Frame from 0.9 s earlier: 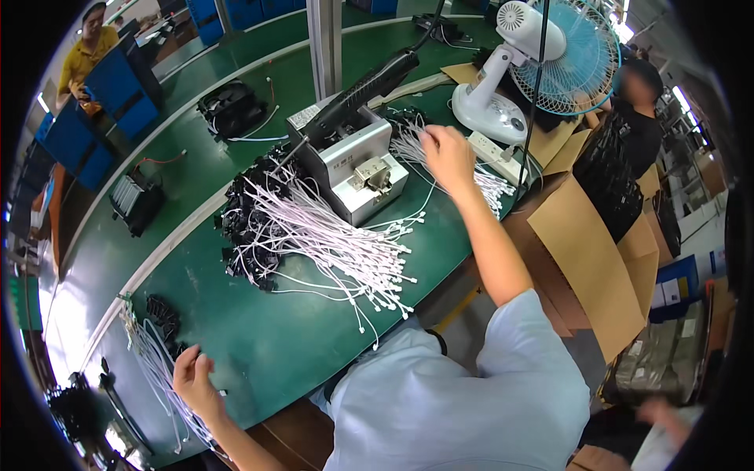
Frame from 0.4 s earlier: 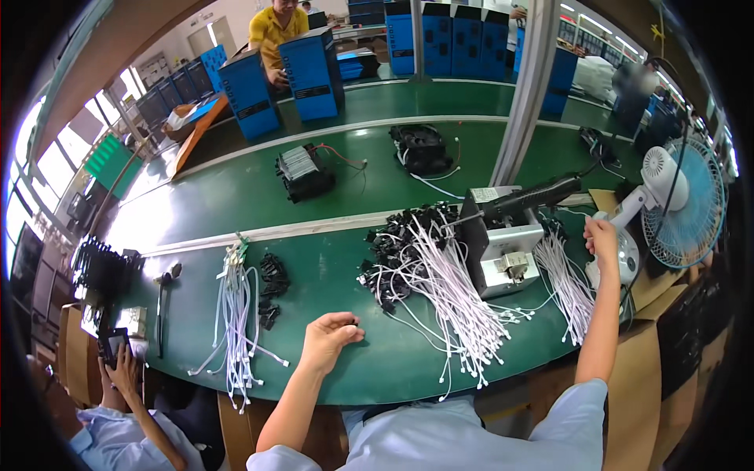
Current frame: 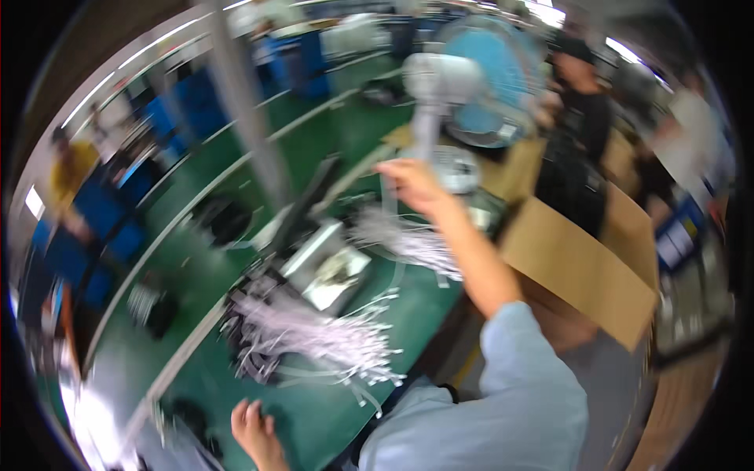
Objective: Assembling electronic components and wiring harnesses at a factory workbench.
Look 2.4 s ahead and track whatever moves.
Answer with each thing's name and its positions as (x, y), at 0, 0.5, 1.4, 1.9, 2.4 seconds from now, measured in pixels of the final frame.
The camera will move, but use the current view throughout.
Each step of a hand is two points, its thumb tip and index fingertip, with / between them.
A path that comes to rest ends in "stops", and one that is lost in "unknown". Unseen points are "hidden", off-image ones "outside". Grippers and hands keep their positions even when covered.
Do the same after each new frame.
white cable with connector: (390, 212) (368, 249) (295, 377) (294, 392) (305, 409)
small black plastic part: (259, 388) (250, 361) hidden hidden hidden
left hand: (251, 406)/(244, 400) (259, 366)/(240, 351) (255, 416)/(213, 394) (245, 428)/(206, 411) (269, 458)/(243, 437)
right hand: (384, 167)/(378, 172) (379, 211)/(368, 221) (303, 342)/(302, 342) (309, 380)/(302, 373) (318, 404)/(302, 393)

